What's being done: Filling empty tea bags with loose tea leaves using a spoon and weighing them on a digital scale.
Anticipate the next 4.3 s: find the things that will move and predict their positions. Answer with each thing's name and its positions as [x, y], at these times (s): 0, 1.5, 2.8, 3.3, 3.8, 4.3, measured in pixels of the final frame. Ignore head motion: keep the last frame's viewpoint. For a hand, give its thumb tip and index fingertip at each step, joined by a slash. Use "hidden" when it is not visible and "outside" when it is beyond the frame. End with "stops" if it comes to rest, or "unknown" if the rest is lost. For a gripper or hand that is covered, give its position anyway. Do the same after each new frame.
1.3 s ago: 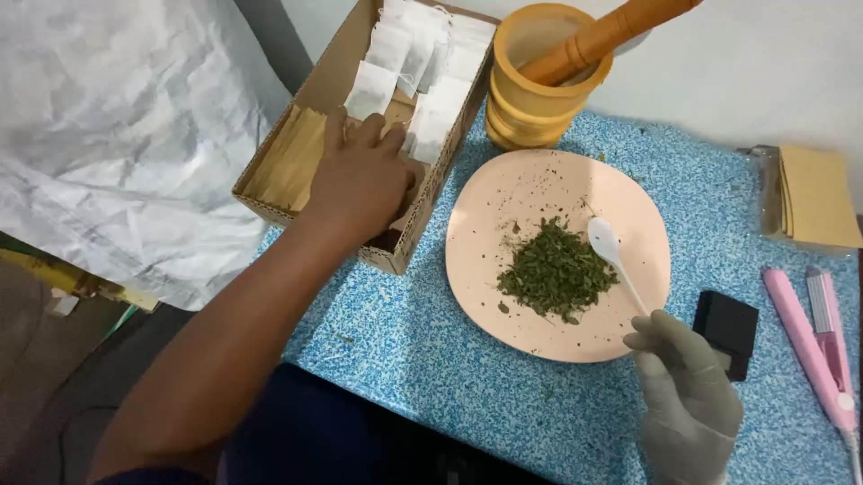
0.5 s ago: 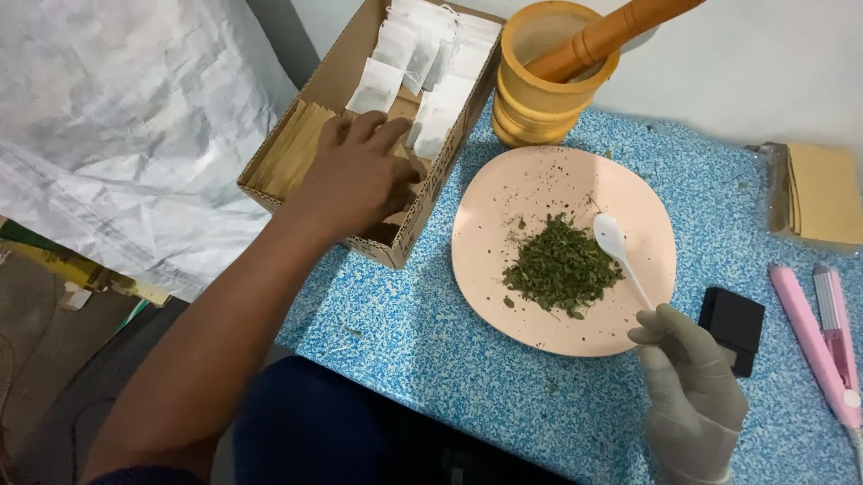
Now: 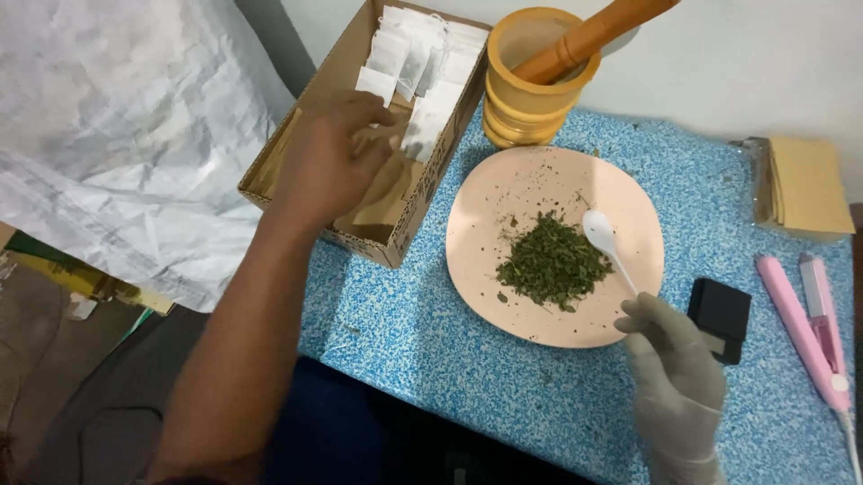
white tea bag with drawstring: hidden hidden hidden [486, 170] [548, 292] [546, 272]
left hand: [383, 139]/[394, 121] [393, 49]/[410, 28] unknown
right hand: [632, 338]/[643, 299] [520, 311]/[521, 280] [537, 300]/[535, 271] [557, 281]/[573, 246] [555, 300]/[570, 272] [617, 290]/[624, 269]

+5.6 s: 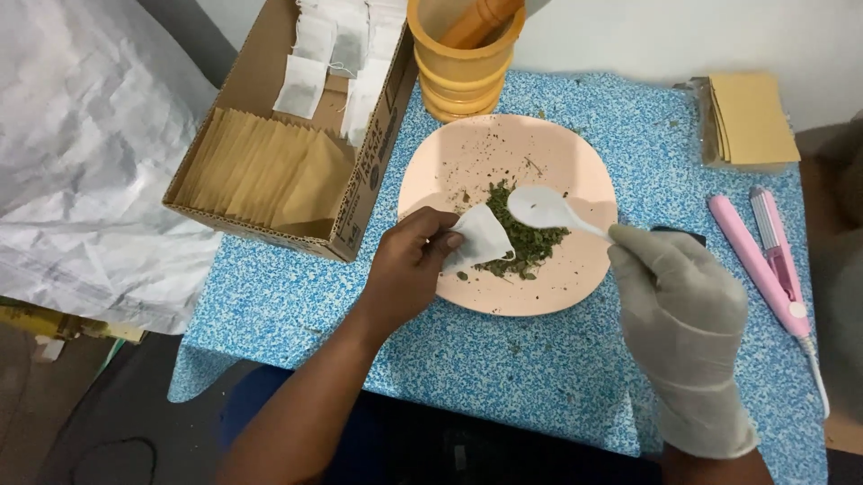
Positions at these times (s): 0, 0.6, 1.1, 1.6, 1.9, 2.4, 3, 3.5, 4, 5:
white plastic spoon: [569, 220] [570, 230] [558, 245] [556, 245] [561, 240] [549, 261] stops
white tea bag with drawstring: [477, 238] [480, 239] [483, 244] [489, 238] [494, 238] [501, 250] [499, 250] [495, 245] [498, 249] [486, 243]
left hand: [456, 237]/[463, 230] [459, 239]/[463, 232] [461, 241]/[468, 231] [475, 259]/[477, 214] [471, 251]/[478, 227] [475, 254]/[488, 228] [472, 249]/[484, 223] [467, 244]/[478, 221] [468, 245]/[481, 221] [474, 252]/[480, 220]
right hand: [617, 244]/[619, 230] [617, 254]/[622, 240] [605, 265]/[606, 247] [609, 263]/[610, 246] [610, 261]/[611, 246] [584, 275]/[586, 258] stops

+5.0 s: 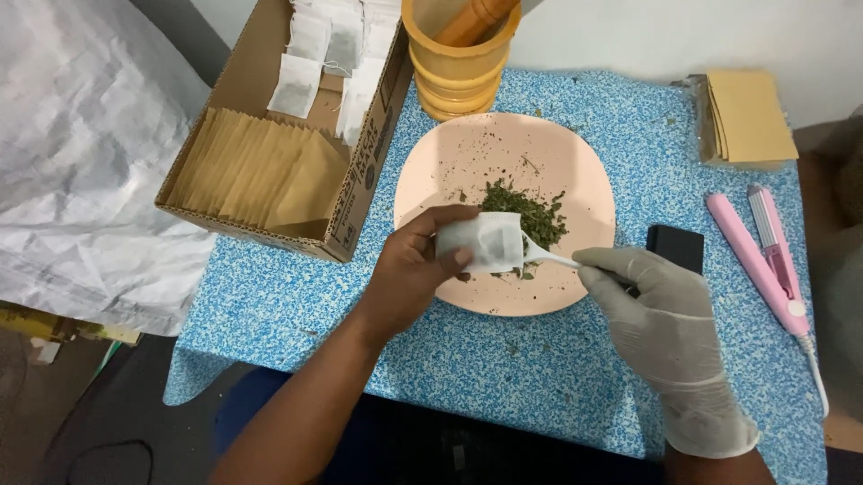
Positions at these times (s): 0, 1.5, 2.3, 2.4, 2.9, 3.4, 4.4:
white plastic spoon: [543, 255] [575, 210] [559, 216] stops
white tea bag with drawstring: [480, 242] [458, 226] [506, 248] [517, 254] [524, 270] [509, 259] [502, 263]
left hand: [469, 252]/[475, 219] [457, 253]/[449, 200] [502, 283]/[491, 219] [510, 296]/[499, 219] [508, 279]/[519, 263] [491, 262]/[499, 260] [497, 271]/[508, 258]
right hand: [585, 273]/[577, 260] [616, 228]/[613, 217] [537, 281]/[543, 242] [555, 274]/[560, 243] [555, 271]/[551, 249] [546, 276]/[547, 250] [532, 283]/[536, 252]

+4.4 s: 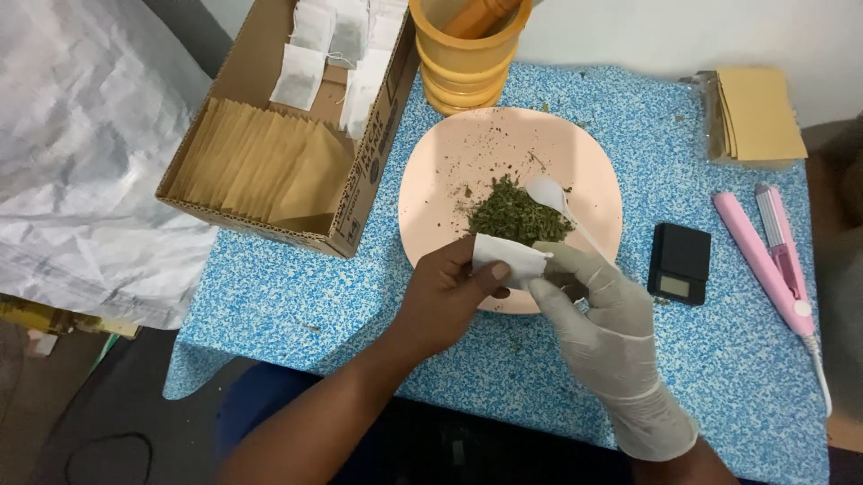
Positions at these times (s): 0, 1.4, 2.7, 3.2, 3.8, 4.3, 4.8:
white tea bag with drawstring: [508, 261] [510, 268] [460, 229] [463, 233] [472, 249] [489, 254] [490, 257]
left hand: [503, 269]/[513, 256] [508, 276]/[505, 268] [455, 230]/[459, 197] [457, 228]/[468, 216] [466, 240]/[470, 227] [469, 240]/[477, 238] [472, 250]/[482, 238]
right hand: [539, 282]/[543, 251] [541, 282]/[543, 249] [771, 228]/[771, 212] [780, 231]/[788, 231] [614, 247]/[621, 218] [580, 241]/[585, 221] [635, 238]/[626, 228]

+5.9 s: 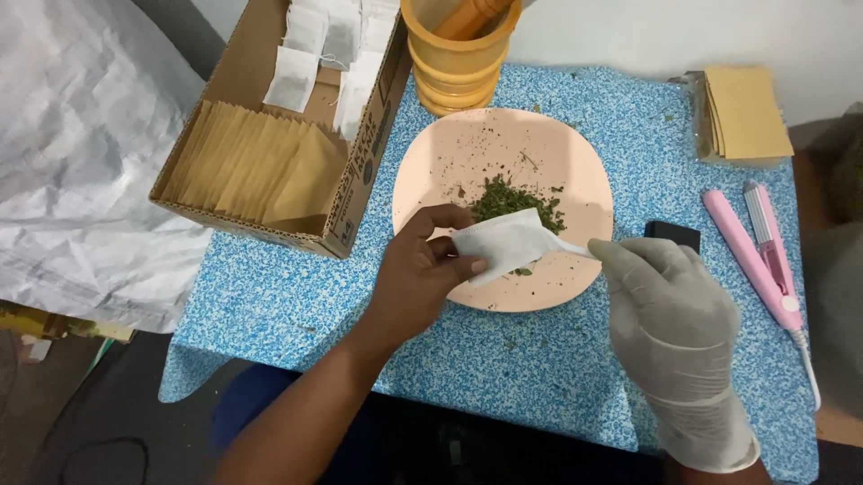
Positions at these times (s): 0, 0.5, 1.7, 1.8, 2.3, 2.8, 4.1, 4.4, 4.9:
white plastic spoon: [564, 247] [560, 266] [558, 266] [558, 266] [556, 262] [528, 277] [566, 233] [560, 218] [568, 211]
white tea bag with drawstring: [502, 245] [510, 254] [505, 252] [506, 252] [503, 249] [494, 268] [461, 247] [437, 238] [443, 236]
left hand: [482, 265]/[470, 224] [480, 260]/[481, 242] [476, 255]/[475, 237] [476, 255]/[475, 236] [472, 254]/[469, 235] [500, 295]/[494, 224] [482, 269]/[468, 204] [478, 246]/[454, 193] [492, 277]/[440, 191]
right hand: [617, 260]/[597, 242] [600, 275]/[585, 257] [592, 279]/[581, 262] [595, 278]/[583, 263] [599, 277]/[587, 260] [576, 287]/[559, 274] [618, 261]/[605, 241] [615, 237]/[601, 224] [612, 237]/[599, 223]

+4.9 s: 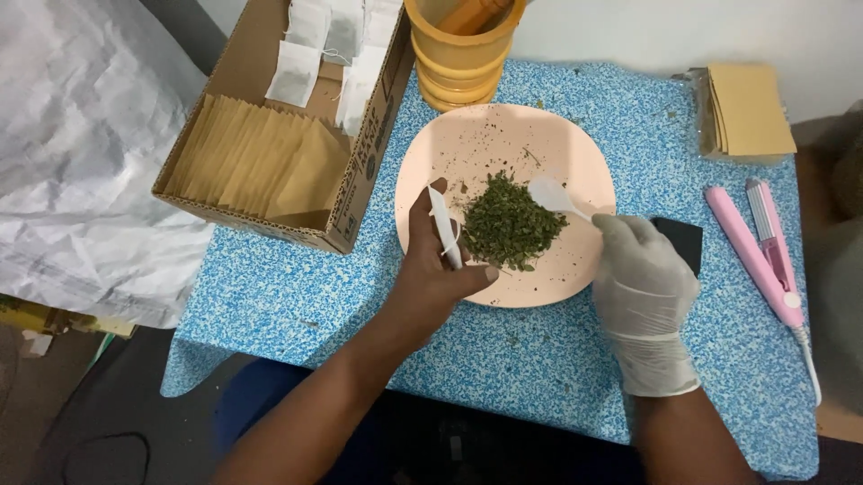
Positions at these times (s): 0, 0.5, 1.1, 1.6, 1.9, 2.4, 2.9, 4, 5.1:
white tea bag with drawstring: [445, 229] [490, 239] [500, 244] [484, 240] [478, 234] [478, 238] [479, 236] [489, 239] [533, 277]
left hand: [494, 270]/[443, 184] [488, 284]/[463, 186] [496, 264]/[502, 233] [488, 254]/[492, 227] [478, 245]/[483, 224] [477, 247]/[483, 226] [478, 249]/[483, 226] [494, 266]/[491, 227] [529, 302]/[527, 266]
right hand: [614, 231]/[601, 217] [533, 267]/[526, 250] [534, 272]/[529, 262] [715, 243]/[700, 222] [738, 270]/[714, 254] [724, 281]/[695, 257] [746, 272]/[722, 247] [770, 257]/[749, 240] [566, 287]/[584, 246]

